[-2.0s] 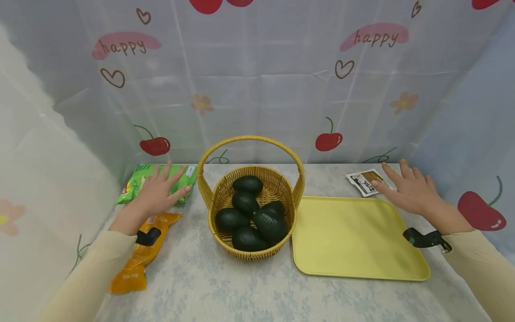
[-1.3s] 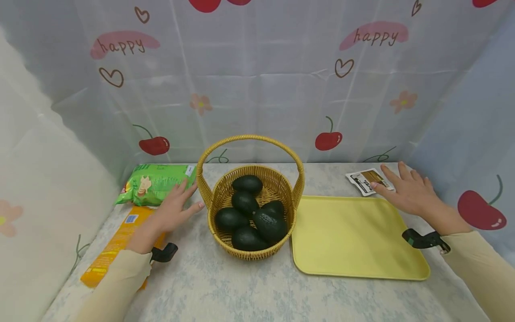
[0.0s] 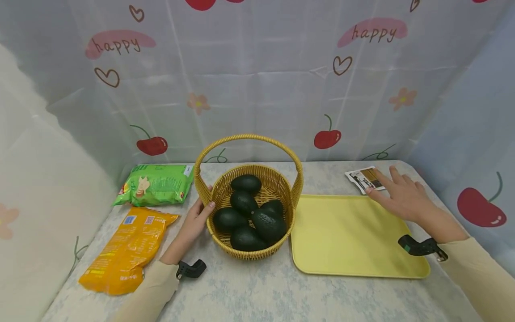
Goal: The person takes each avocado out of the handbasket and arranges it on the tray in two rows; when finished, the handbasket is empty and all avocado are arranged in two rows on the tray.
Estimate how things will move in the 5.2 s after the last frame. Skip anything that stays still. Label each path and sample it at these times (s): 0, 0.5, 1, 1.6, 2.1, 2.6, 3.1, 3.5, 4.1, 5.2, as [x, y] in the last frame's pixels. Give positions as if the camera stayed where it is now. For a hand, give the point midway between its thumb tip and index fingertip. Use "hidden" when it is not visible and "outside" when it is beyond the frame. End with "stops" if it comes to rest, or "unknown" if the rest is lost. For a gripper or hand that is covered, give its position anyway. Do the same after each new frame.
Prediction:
dark green avocado: [269, 224] [269, 224] [269, 224] [269, 224] [269, 224] [269, 224] [269, 225] [269, 225] [284, 214] [313, 207]
right hand: [374, 180] [365, 182] [350, 191] [316, 210] [285, 220] [269, 229] [268, 233] [268, 232] [284, 221] [312, 206]

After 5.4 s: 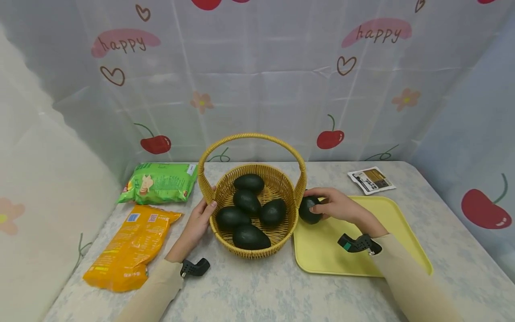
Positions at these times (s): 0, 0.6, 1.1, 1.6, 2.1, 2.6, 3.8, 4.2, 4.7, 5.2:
right hand: [308, 202] [304, 195] [306, 194] [305, 196] [308, 195] [315, 190] [294, 212] [270, 222] [251, 233] [248, 240]

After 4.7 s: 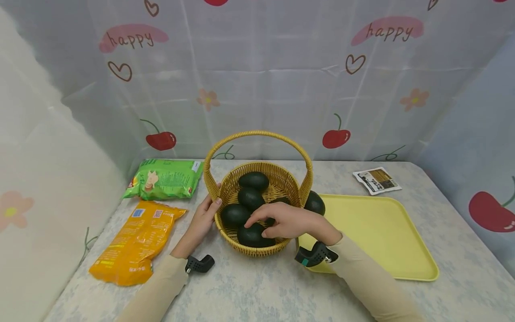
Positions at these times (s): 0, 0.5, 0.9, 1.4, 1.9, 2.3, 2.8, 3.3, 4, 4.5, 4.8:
dark green avocado: [255, 235] [254, 236] [255, 235] [259, 237] [260, 236] [262, 235] [264, 227] [277, 218] [315, 220] [340, 214] [345, 209]
right hand: [256, 232] [252, 238] [253, 241] [258, 241] [257, 240] [257, 238] [261, 231] [275, 221] [313, 223] [335, 211] [342, 206]

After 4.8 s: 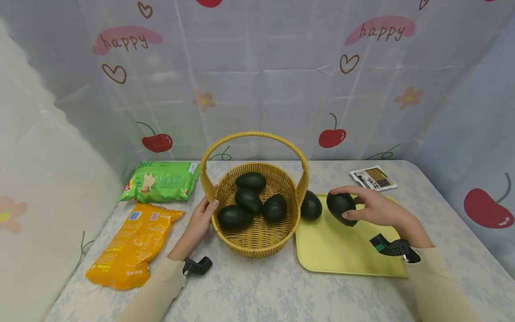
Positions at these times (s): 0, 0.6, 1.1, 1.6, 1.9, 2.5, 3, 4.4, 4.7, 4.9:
right hand: [338, 205] [344, 200] [343, 199] [340, 195] [338, 195] [343, 195] [346, 192] [322, 200] [303, 205] [286, 203]

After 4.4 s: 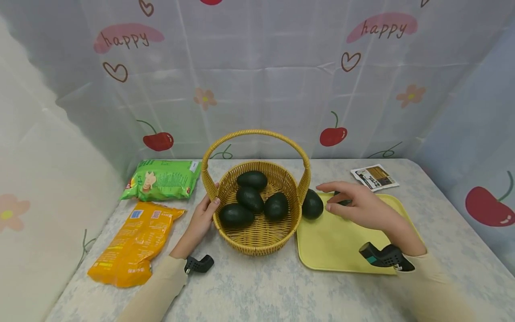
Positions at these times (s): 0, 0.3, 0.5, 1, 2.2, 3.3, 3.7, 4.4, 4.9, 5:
dark green avocado: [276, 206] [276, 206] [276, 206] [276, 206] [272, 210] [273, 208] [281, 207] [325, 220] [366, 215] [375, 212]
right hand: [323, 198] [305, 204] [288, 202] [272, 195] [267, 211] [267, 209] [276, 207] [320, 219] [363, 212] [373, 210]

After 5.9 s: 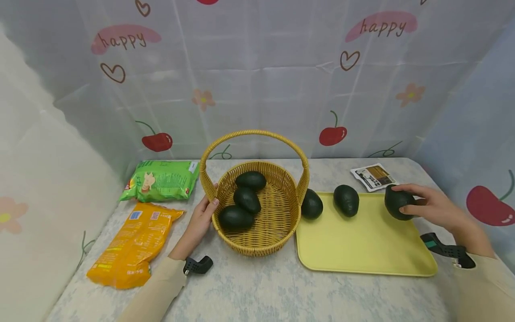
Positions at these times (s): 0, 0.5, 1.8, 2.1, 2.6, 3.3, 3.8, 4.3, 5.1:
right hand: [396, 200] [391, 203] [397, 196] [399, 195] [385, 195] [340, 209] [293, 213] [253, 215] [233, 217]

